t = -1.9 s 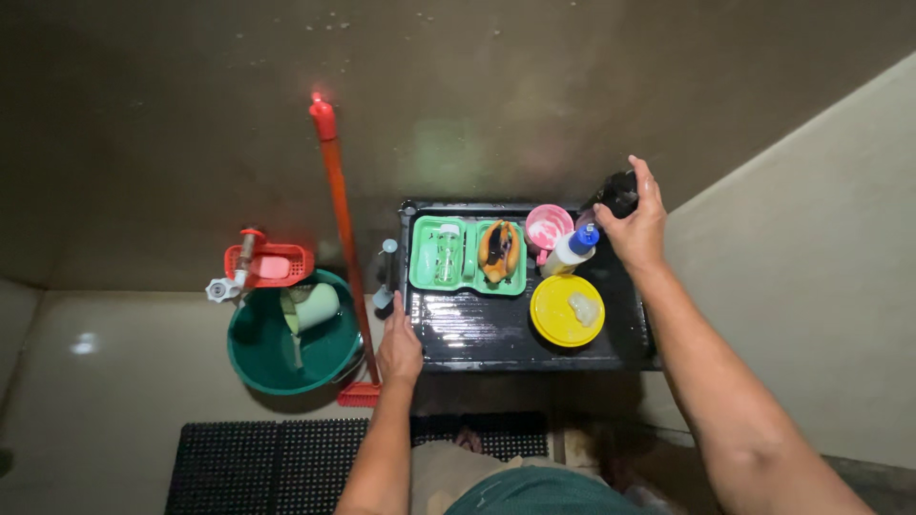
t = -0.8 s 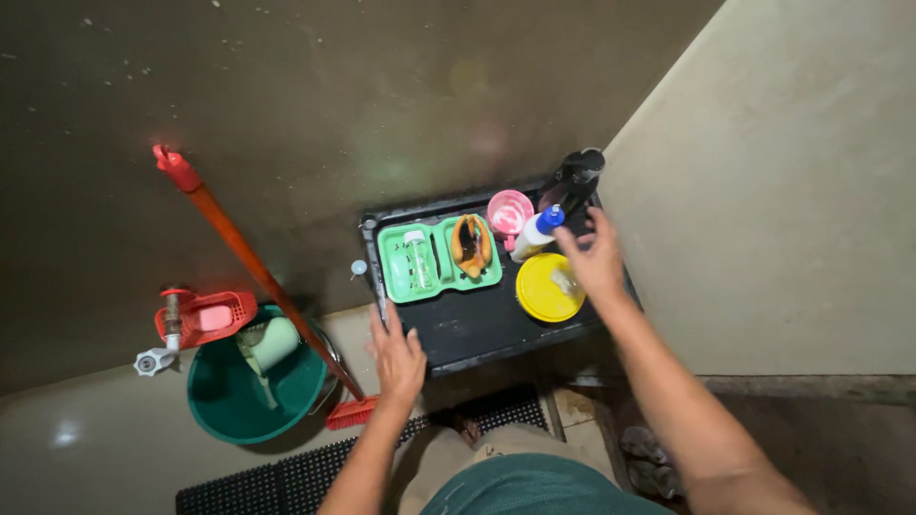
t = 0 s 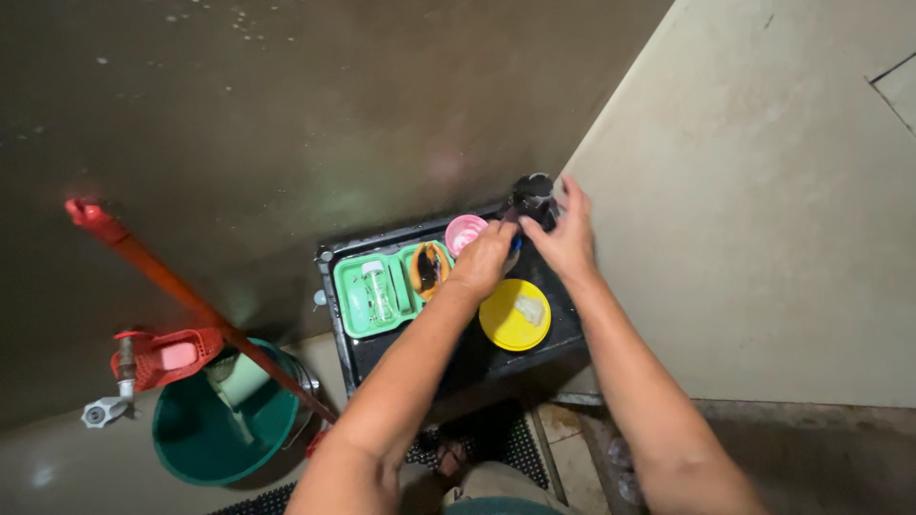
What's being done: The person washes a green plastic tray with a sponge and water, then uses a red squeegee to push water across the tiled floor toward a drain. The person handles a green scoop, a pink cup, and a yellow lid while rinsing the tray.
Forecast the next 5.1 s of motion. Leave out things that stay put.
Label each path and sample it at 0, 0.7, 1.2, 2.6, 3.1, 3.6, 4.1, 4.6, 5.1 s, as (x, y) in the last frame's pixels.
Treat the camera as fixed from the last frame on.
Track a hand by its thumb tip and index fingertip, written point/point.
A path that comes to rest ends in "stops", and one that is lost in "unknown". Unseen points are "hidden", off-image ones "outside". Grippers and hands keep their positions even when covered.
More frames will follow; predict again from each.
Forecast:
green plastic soap tray: (394, 288) (394, 288) (394, 288) (394, 288) (394, 288) (394, 288) (380, 300) (397, 301) (393, 306)
pink cup: (464, 235) (464, 235) (464, 235) (575, 320) (565, 302) (576, 309) (553, 316) stops
yellow lidded tub: (515, 315) (515, 315) (514, 307) (530, 270) (530, 270) (530, 270) (501, 276) (496, 284) (496, 284)
white bottle with blue cap: (510, 249) (523, 193) (500, 218) (500, 218) (500, 218) (500, 218) (500, 218) (477, 236) (457, 242)
tall black bottle: (531, 202) (559, 190) (542, 199) stops
left hand: (508, 255)/(515, 230) (533, 202)/(525, 170) (448, 248)/(433, 210) (483, 310)/(474, 300) (502, 291)/(492, 287) (479, 301)/(471, 288) (342, 342)/(325, 334) (354, 338)/(342, 325) (346, 339)/(334, 317)
right hand: (527, 220)/(563, 179) (544, 205)/(595, 158) (504, 348)/(508, 286) (585, 349)/(575, 359) (570, 325)/(565, 339) (596, 331)/(609, 314) (510, 263)/(524, 254) (472, 214)/(497, 199) (468, 233)/(456, 226)

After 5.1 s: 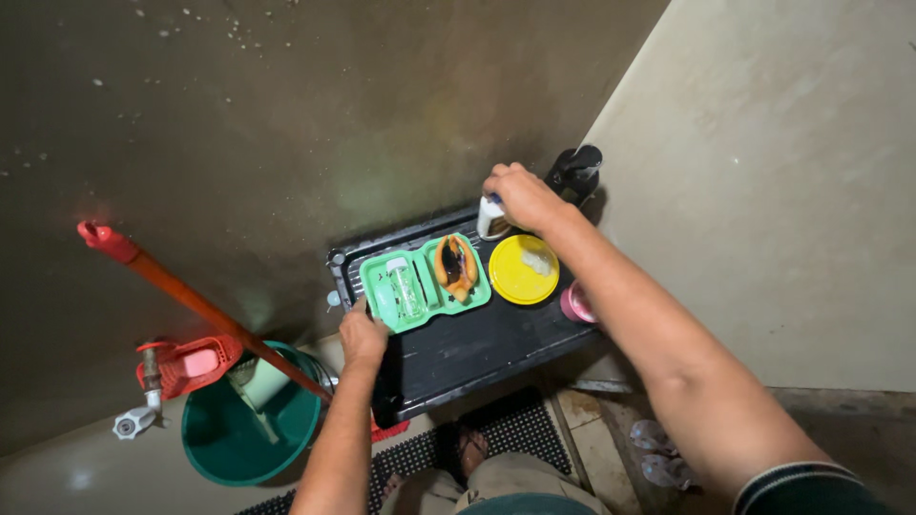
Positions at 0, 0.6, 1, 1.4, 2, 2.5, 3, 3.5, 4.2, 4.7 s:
red long-handled floor squeegee: (226, 326) (226, 326) (226, 326) (226, 326) (226, 326) (226, 326) (226, 326) (226, 326) (226, 326) (195, 363)
green plastic soap tray: (425, 282) (418, 279) (428, 262) (428, 262) (428, 262) (444, 262) (469, 262) (462, 267) (461, 257) (461, 257)
yellow lidded tub: (524, 269) (524, 269) (524, 269) (524, 269) (524, 269) (553, 240) stops
white bottle with blue cap: (492, 213) (492, 201) (492, 201) (519, 182) (528, 186) (531, 195) stops
tall black bottle: (574, 176) (574, 176) (549, 170) (561, 168) (585, 167) stops
left hand: (382, 313)/(369, 291) (373, 310)/(365, 296) (418, 253)/(405, 220) (536, 197)/(517, 149) (546, 194)/(513, 146) (413, 301)/(388, 276) (418, 314)/(403, 276) (390, 349)/(380, 336) (390, 353)/(367, 325) (274, 412)/(241, 388)
right hand: (504, 204)/(491, 197) (551, 174)/(607, 123) (557, 186)/(554, 139) (556, 171)/(602, 123) (593, 177)/(650, 128) (541, 267)/(538, 230) (495, 304)/(492, 261) (503, 304)/(494, 251) (413, 307)/(403, 266) (182, 294)/(207, 242)

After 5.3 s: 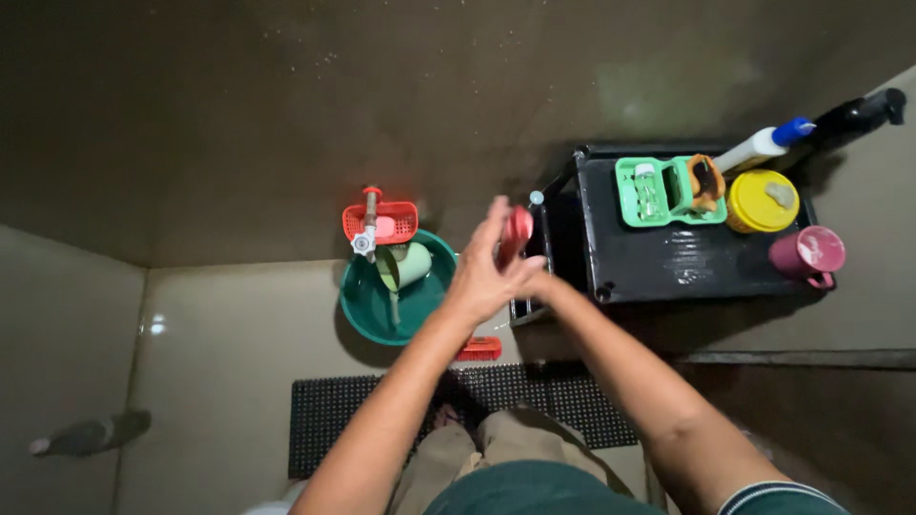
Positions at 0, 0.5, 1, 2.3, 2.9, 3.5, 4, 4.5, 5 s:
red long-handled floor squeegee: (501, 279) (570, 316) (574, 340) (508, 431) (545, 431) (339, 468) (512, 427) (386, 455) (442, 411)
left hand: (537, 258)/(504, 201) (629, 282)/(602, 293) (641, 307)/(609, 311) (546, 420)/(517, 434) (545, 459)/(528, 460) (348, 469)/(337, 488) (508, 443)/(493, 449) (380, 466)/(372, 478) (452, 404)/(435, 422)
right hand: (483, 289)/(476, 244) (526, 314)/(524, 298) (547, 297)/(532, 293) (490, 376)/(477, 381) (528, 413)/(533, 406) (322, 462)/(312, 448) (496, 402)/(500, 400) (359, 447)/(357, 433) (416, 403)/(412, 388)

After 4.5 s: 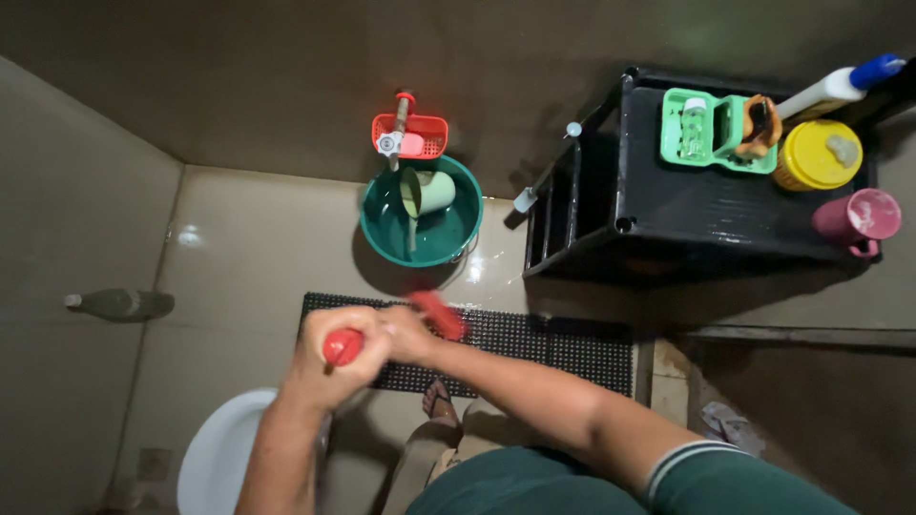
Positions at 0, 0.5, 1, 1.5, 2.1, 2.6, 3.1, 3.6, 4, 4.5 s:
red long-handled floor squeegee: (389, 332) (452, 293) (409, 240) (308, 198) (249, 150) (233, 179) (261, 179) (297, 152) (393, 202) (470, 212)
left hand: (384, 333)/(374, 344) (463, 277)/(444, 294) (465, 233)/(441, 240) (369, 133)/(345, 167) (266, 57)/(271, 50) (245, 107)/(247, 82) (288, 104)/(296, 89) (294, 89)/(305, 71) (387, 134)/(398, 122) (482, 223)/(489, 205)
right hand: (362, 340)/(361, 328) (423, 303)/(420, 288) (427, 237)/(417, 236) (391, 114)/(378, 93) outside outside outside (362, 213)/(337, 176) (372, 239)/(368, 215) (459, 237)/(456, 230)

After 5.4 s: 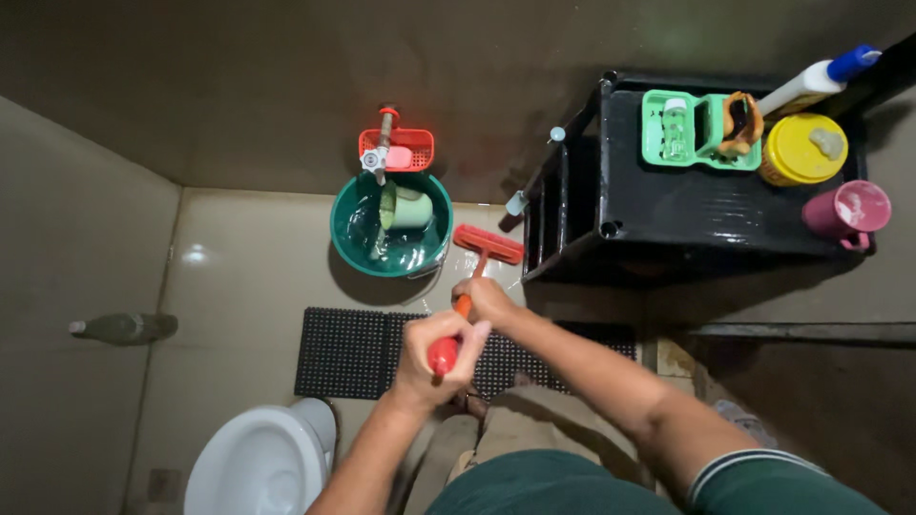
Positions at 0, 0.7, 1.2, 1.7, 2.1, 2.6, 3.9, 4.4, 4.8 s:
red long-handled floor squeegee: (464, 303) (605, 337) (619, 335) (289, 369) (284, 347) (544, 334) (613, 323) (503, 308) (358, 312)
left hand: (488, 328)/(475, 342) (702, 370)/(675, 385) (656, 348)/(638, 354) (243, 389)/(242, 410) (313, 366)/(301, 378) (533, 375)/(519, 370) (638, 357)/(615, 352) (510, 324)/(486, 323) (396, 323)/(378, 326)
right hand: (460, 318)/(459, 307) (565, 344)/(565, 337) (587, 334)/(594, 333) (302, 380)/(296, 372) (299, 346)/(279, 330) (541, 337)/(541, 335) (584, 329)/(585, 318) (482, 322)/(480, 308) (317, 331)/(315, 319)

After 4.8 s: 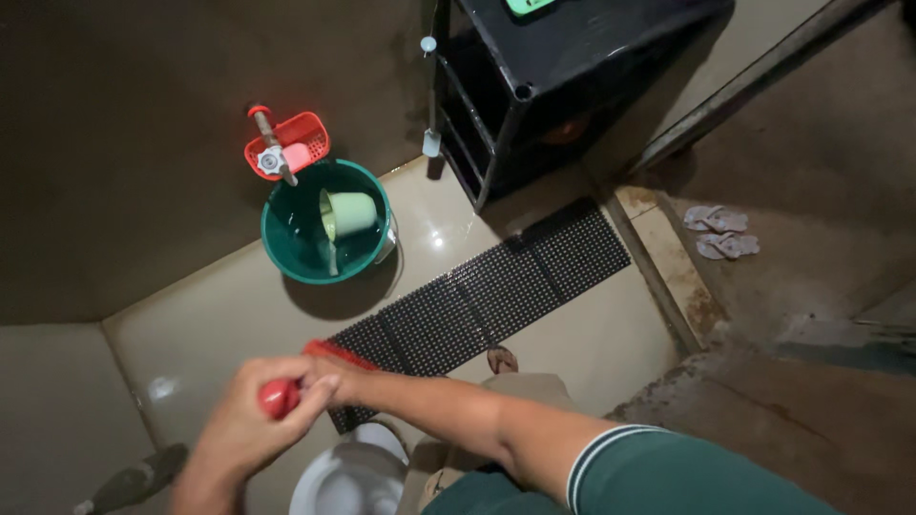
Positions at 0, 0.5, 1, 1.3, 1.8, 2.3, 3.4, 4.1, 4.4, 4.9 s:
red long-handled floor squeegee: (311, 378) (523, 280) (492, 289) (364, 365) (444, 281) (557, 251) (524, 221) (350, 355) (371, 338) (556, 238)
left hand: (328, 387)/(313, 398) (548, 316)/(537, 295) (494, 299)/(474, 310) (383, 363)/(365, 379) (499, 268)/(480, 290) (572, 272)/(558, 275) (530, 200)/(516, 218) (318, 354)/(318, 379) (443, 316)/(421, 333) (559, 239)/(550, 252)
right hand: (294, 405)/(286, 395) (509, 277)/(504, 276) (484, 300)/(480, 299) (354, 382)/(341, 378) (438, 294)/(435, 290) (545, 263)/(545, 257) (515, 233)/(512, 221) (364, 371)/(345, 362) (374, 364)/(367, 350) (537, 249)/(543, 243)

